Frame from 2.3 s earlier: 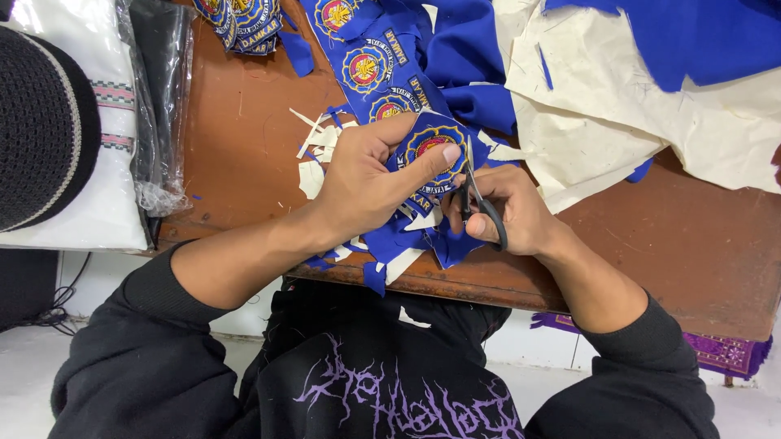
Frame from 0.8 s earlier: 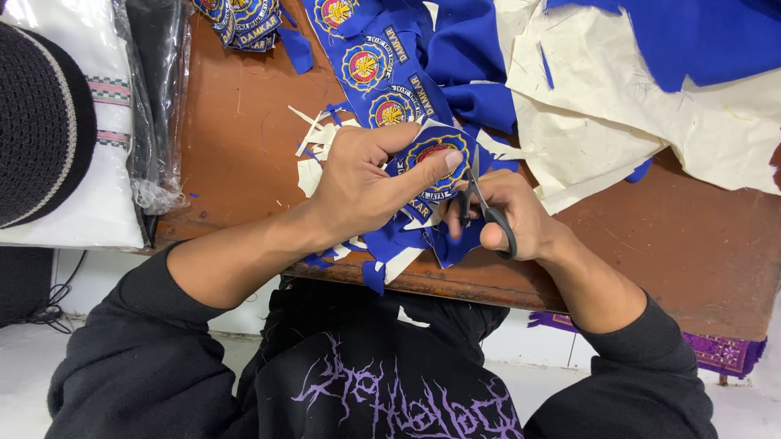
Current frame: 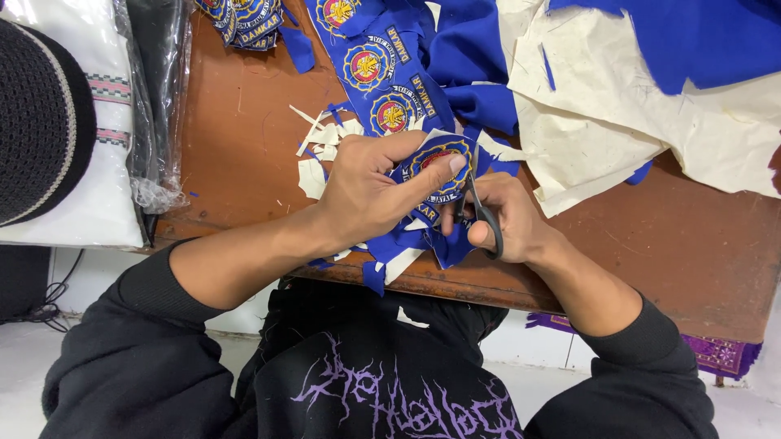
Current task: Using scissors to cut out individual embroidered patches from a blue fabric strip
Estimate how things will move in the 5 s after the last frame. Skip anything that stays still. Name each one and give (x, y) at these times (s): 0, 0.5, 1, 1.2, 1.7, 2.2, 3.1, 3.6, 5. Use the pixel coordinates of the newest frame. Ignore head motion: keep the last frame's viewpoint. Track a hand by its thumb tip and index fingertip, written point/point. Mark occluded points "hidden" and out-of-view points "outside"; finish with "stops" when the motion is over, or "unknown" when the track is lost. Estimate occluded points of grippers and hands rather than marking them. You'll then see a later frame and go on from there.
left hand: (450, 158)/(443, 173) (445, 158)/(436, 177) (445, 157)/(437, 177) (446, 158)/(438, 175) (440, 160)/(439, 169) (438, 159)/(441, 160) (447, 164)/(450, 150) stops
right hand: (472, 245)/(448, 231) (463, 241)/(463, 230) (463, 239)/(446, 232) (460, 237)/(448, 231) (457, 234)/(447, 228) (469, 239)/(454, 235) stops

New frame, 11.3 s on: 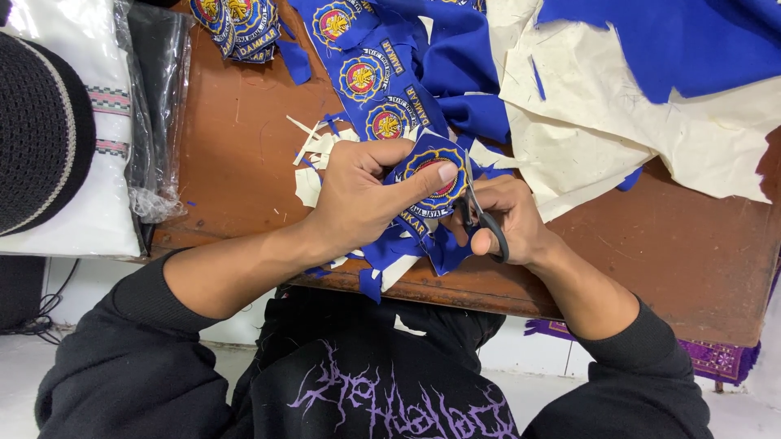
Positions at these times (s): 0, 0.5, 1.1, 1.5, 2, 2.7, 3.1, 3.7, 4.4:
blue embroidered DAMKAR patch: hidden hidden (427, 175) (424, 173) (429, 184) (431, 183) (431, 182) (431, 183) (438, 187)
right hand: (475, 253)/(457, 245) (473, 250)/(460, 245) (473, 254)/(464, 249) (472, 254)/(462, 249) (487, 269)/(452, 240) (486, 271)/(446, 242) (480, 275)/(456, 244) (477, 275)/(453, 241) (491, 268)/(434, 239)

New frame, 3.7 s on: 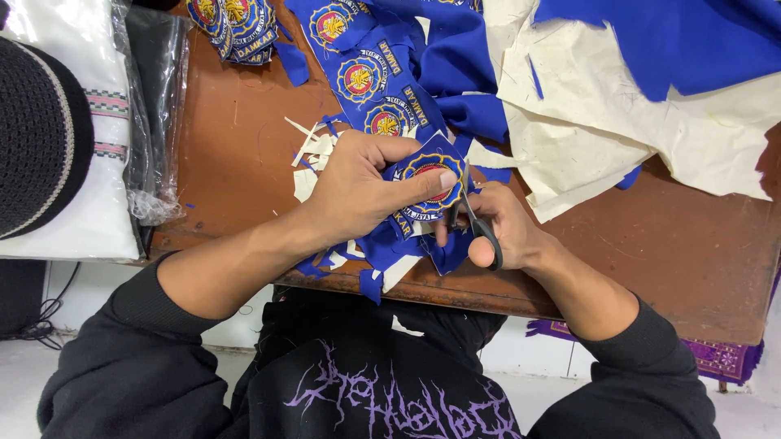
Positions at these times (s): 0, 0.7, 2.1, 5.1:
left hand: (460, 186)/(461, 188) (453, 184)/(455, 192) (454, 184)/(455, 188) (442, 180)/(451, 176)
right hand: (477, 273)/(452, 240) (490, 266)/(434, 238) (481, 260)/(439, 235) (480, 267)/(449, 241)

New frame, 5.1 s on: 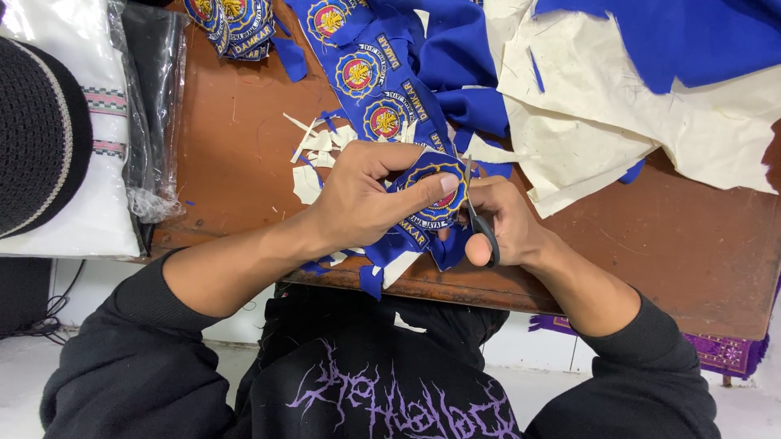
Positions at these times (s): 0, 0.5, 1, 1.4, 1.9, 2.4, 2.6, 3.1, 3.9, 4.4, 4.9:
blue embroidered DAMKAR patch: (432, 190) (432, 190) (431, 185) (426, 176) (428, 178) (429, 182) (429, 182) (429, 182) (428, 180) (425, 179) (418, 173)
right hand: (479, 263)/(449, 237) (477, 263)/(447, 240) (474, 264)/(448, 238) (470, 260)/(444, 241) (480, 261)/(442, 242) (466, 264)/(452, 234) (469, 258)/(446, 229) stops

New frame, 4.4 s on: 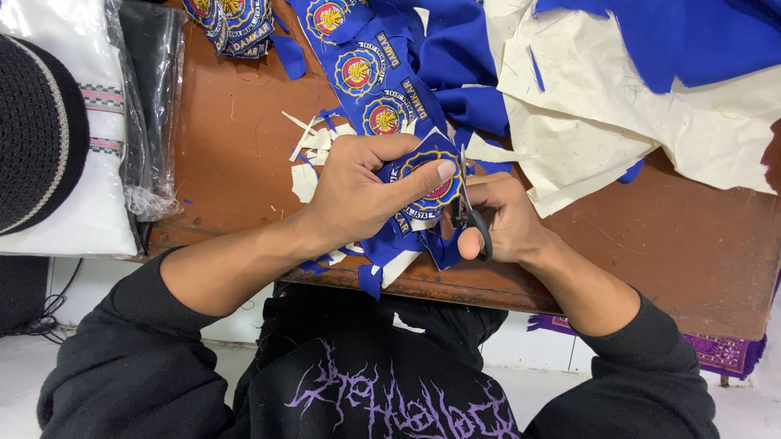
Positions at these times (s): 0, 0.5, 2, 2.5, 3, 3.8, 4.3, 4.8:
blue embroidered DAMKAR patch: (425, 177) (418, 171) (413, 163) (418, 162) (422, 164) (424, 165) stops
left hand: (440, 166)/(445, 166) (442, 160)/(442, 164) (440, 158)/(436, 156) (448, 163)/(447, 168) (452, 166)/(451, 173) (458, 170)/(457, 182) stops
right hand: (462, 256)/(450, 238) (463, 255)/(448, 242) (433, 250)/(446, 232) (451, 248)/(454, 226) (460, 253)/(451, 228) (473, 254)/(440, 228) (474, 253)/(435, 224) (478, 254)/(434, 221)

